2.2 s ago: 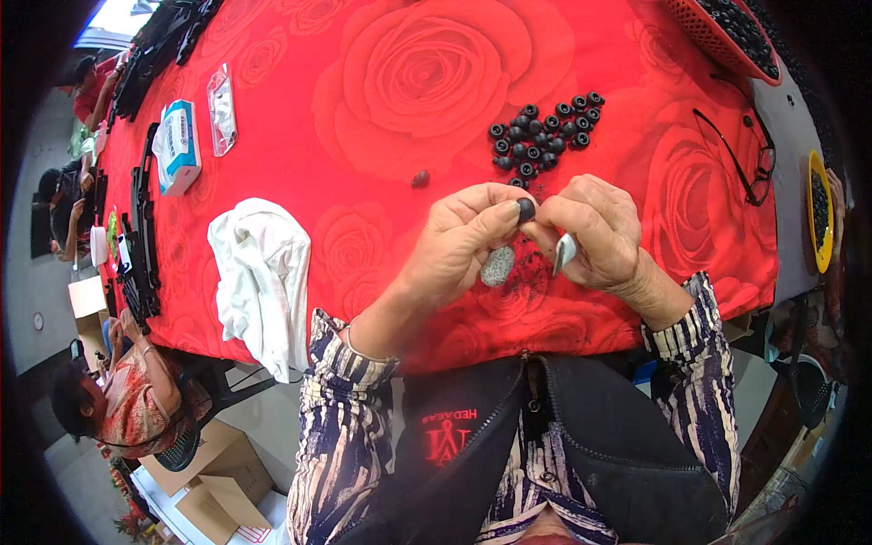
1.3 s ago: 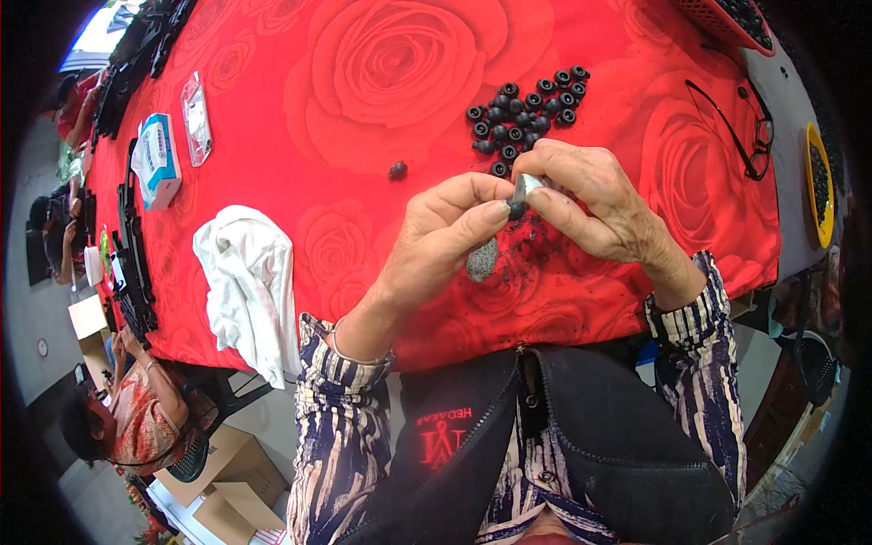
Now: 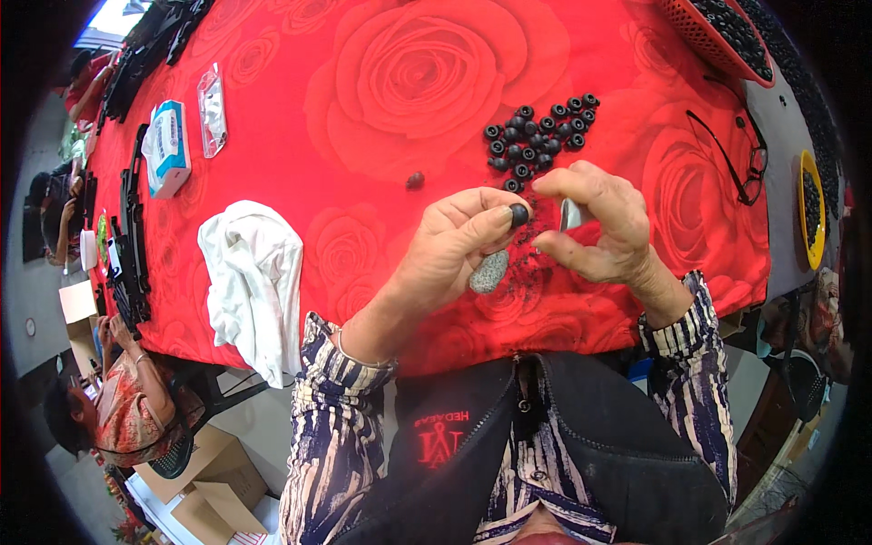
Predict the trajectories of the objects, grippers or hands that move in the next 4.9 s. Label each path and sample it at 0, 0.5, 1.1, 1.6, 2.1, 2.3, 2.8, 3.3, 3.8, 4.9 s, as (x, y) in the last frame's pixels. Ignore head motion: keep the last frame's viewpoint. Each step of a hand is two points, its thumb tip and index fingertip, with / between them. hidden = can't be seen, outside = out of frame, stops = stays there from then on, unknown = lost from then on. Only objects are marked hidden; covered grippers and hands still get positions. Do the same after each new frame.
small knife with white-wrapped handle: (570, 214) (566, 274) (567, 211) (540, 197) (537, 201) (535, 202) (546, 216) (537, 193) (536, 201) (551, 230)
round black plastic knob: (518, 214) (525, 223) (523, 215) (521, 214) (520, 216) (518, 215) (502, 195) (516, 207) (524, 215) (441, 163)
left hand: (502, 209)/(520, 204) (512, 217)/(535, 218) (510, 223)/(519, 204) (510, 227)/(514, 203) (509, 225)/(512, 204) (508, 224)/(512, 204) (488, 201)/(496, 186) (507, 214)/(513, 199) (510, 218)/(516, 204) (441, 170)/(437, 163)
right hand: (539, 235)/(543, 189) (531, 243)/(534, 214) (552, 225)/(557, 195) (542, 212)/(543, 181) (537, 216)/(538, 188) (538, 215)/(537, 191) (539, 236)/(536, 213) (540, 206)/(534, 175) (539, 212)/(536, 189) (525, 212)/(543, 202)

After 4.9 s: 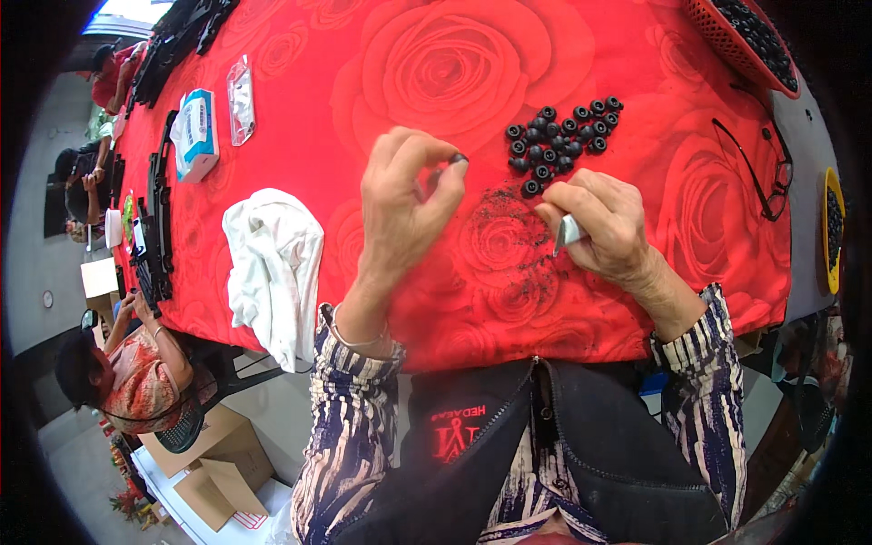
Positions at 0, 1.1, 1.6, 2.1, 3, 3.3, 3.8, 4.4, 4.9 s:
small knife with white-wrapped handle: (565, 233) (578, 167) (579, 210) (562, 182) (551, 200) (551, 201) (548, 202) (547, 204) (548, 215)
round black plastic knob: (458, 161) (406, 182) stops
round black plastic knob: (519, 165) (524, 174) (540, 210) (531, 215) (538, 219) (538, 218) (539, 218) (535, 215) (538, 224)
left hand: (458, 168)/(454, 161) (513, 179)/(507, 164) (520, 207)/(533, 193) (521, 223)/(527, 200) (526, 231)/(532, 204) (525, 230)/(531, 202) (522, 222)/(533, 203) (523, 218)/(532, 203) (524, 222)/(535, 213)
right hand: (540, 213)/(558, 204) (555, 178)/(556, 154) (547, 222)/(543, 194) (571, 194)/(557, 173) (560, 216)/(555, 194) (558, 215)/(555, 195) (557, 215)/(553, 197) (555, 214)/(551, 193) (558, 227)/(555, 209)

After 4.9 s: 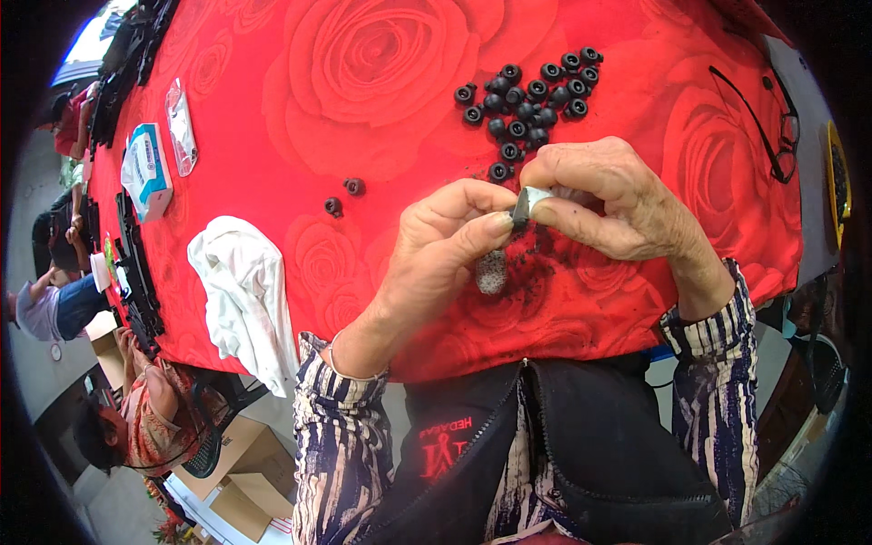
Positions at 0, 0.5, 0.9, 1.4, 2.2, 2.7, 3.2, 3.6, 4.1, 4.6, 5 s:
small knife with white-wrapped handle: (529, 203) (544, 203) (563, 233) (574, 215) (534, 186) (510, 241) (535, 178) (528, 182) (530, 185) stops
round black plastic knob: (515, 221) (504, 199) (528, 230) (517, 220) (513, 208) (477, 178) (497, 197) (507, 202) (514, 204) stops
left hand: (500, 216)/(513, 201) (483, 193)/(508, 188) (504, 228)/(527, 220) (500, 224)/(517, 201) (503, 219)/(508, 191) (474, 194)/(478, 171) (489, 206)/(496, 184) (497, 210)/(503, 184) (502, 213)/(508, 191) stops
right hand: (542, 217)/(537, 195) (532, 230)/(523, 181) (537, 255)/(518, 219) (539, 231)/(539, 202) (540, 204)/(533, 176) (531, 240)/(526, 214) (538, 197)/(536, 167) stops

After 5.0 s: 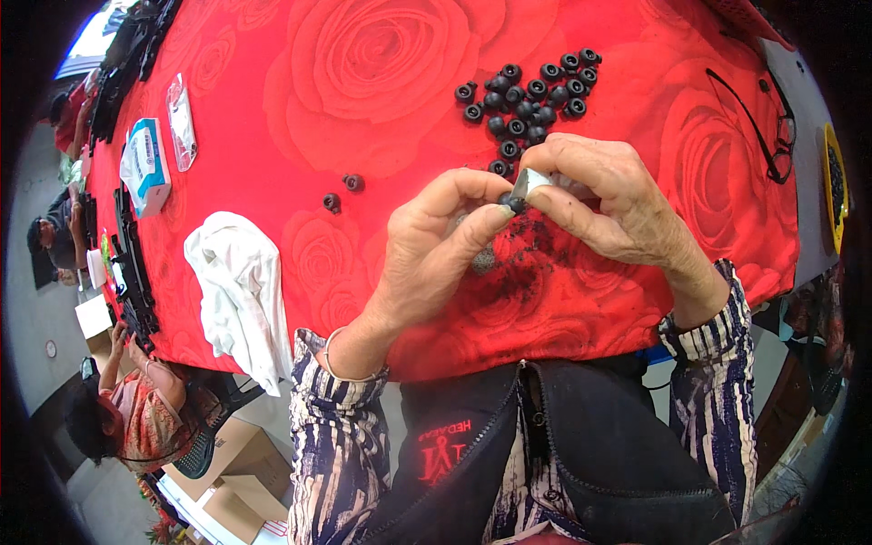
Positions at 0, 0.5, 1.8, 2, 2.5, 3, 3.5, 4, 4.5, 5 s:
small knife with white-wrapped handle: (529, 184) (538, 201) (528, 191) (531, 183) (564, 182) (561, 255) (570, 219) (566, 175) (576, 186) (554, 248)
round black plastic knob: (512, 203) (523, 222) (507, 202) (510, 202) (508, 202) (522, 222) (440, 176) (339, 156) stops
round black plastic knob: (499, 168) (499, 168) (499, 168) (499, 168) (499, 168) (499, 168) (499, 168) (499, 168) (491, 168) (510, 201)
left hand: (504, 211)/(509, 190) (513, 221)/(524, 208) (498, 202)/(510, 192) (499, 203)/(509, 192) (493, 200)/(506, 192) (496, 210)/(524, 205) (437, 178)/(439, 174) (451, 156)/(429, 139) (492, 181)/(493, 165) (494, 191)/(518, 180)
right hand: (540, 196)/(532, 171) (549, 214)/(542, 189) (538, 200)/(531, 178) (539, 198)/(533, 174) (545, 221)/(536, 186) (532, 242)/(521, 198) (529, 208)/(547, 194) (536, 166)/(549, 152) (538, 186)/(542, 161) (519, 228)/(526, 192)

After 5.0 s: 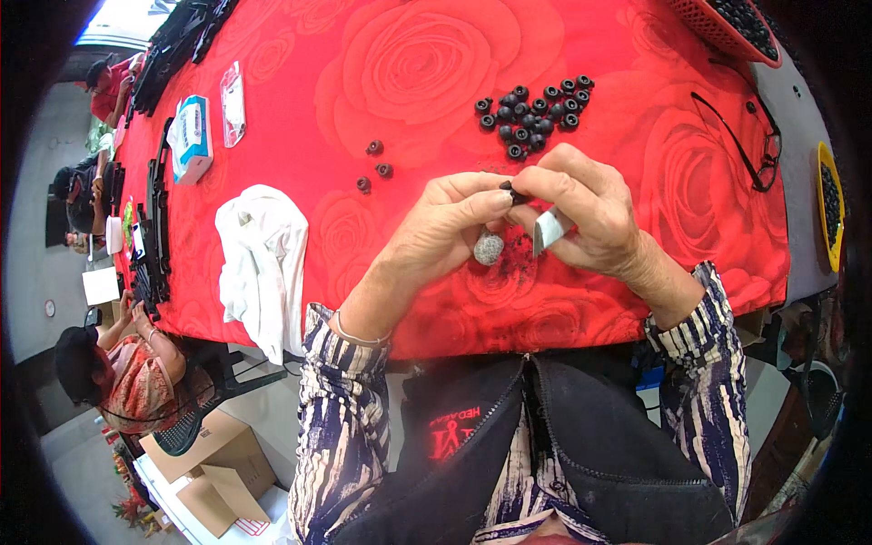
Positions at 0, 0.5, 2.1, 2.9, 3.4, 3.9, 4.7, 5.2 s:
small knife with white-wrapped handle: (546, 232) (566, 239) (578, 231) (535, 177) (534, 181) (533, 190) (534, 174) (532, 173)
round black plastic knob: (512, 193) (524, 229) (524, 204) (517, 195) (519, 198) (520, 207) (508, 182) (513, 186)
left hand: (500, 184)/(521, 180) (512, 221)/(522, 223) (511, 208)/(528, 204) (505, 201)/(518, 186) (506, 196)/(523, 191) (504, 200)/(525, 192) (490, 182)/(509, 169) (496, 187)/(514, 173)
right hand: (519, 216)/(524, 181) (526, 248)/(519, 213) (531, 225)/(526, 184) (537, 195)/(536, 168) (538, 195)/(535, 172) (538, 202)/(530, 176) (536, 187)/(532, 167) (534, 187)/(533, 167)

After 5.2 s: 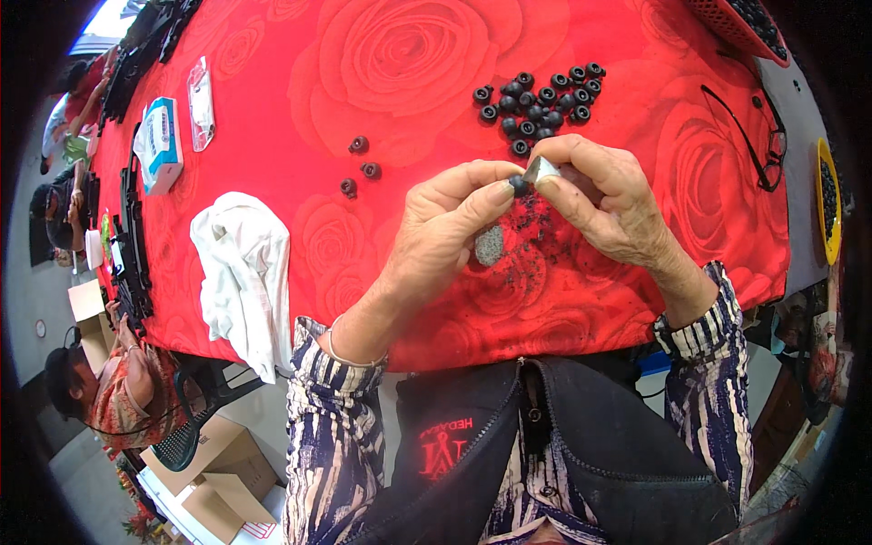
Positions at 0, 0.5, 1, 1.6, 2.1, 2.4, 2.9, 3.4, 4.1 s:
small knife with white-wrapped handle: (540, 172) (540, 181) (539, 179) (548, 228) (574, 260) (571, 249) (581, 252) (601, 219) (551, 178)
round black plastic knob: (518, 185) (520, 197) (512, 184) (528, 212) (530, 219) (533, 214) (533, 211) (534, 209) (523, 196)
left hand: (500, 188)/(519, 171) (503, 192)/(522, 182) (496, 183)/(513, 170) (508, 203)/(528, 215) (509, 213)/(532, 211) (515, 210)/(536, 206) (515, 206)/(536, 201) (522, 215)/(538, 202) (505, 201)/(527, 182)
right hand: (542, 188)/(540, 164) (544, 192)/(538, 171) (541, 202)/(537, 178) (540, 234)/(538, 197) (539, 241)/(538, 213) (534, 238)/(538, 205) (535, 235)/(537, 204) (561, 205)/(568, 188) (552, 193)/(547, 165)

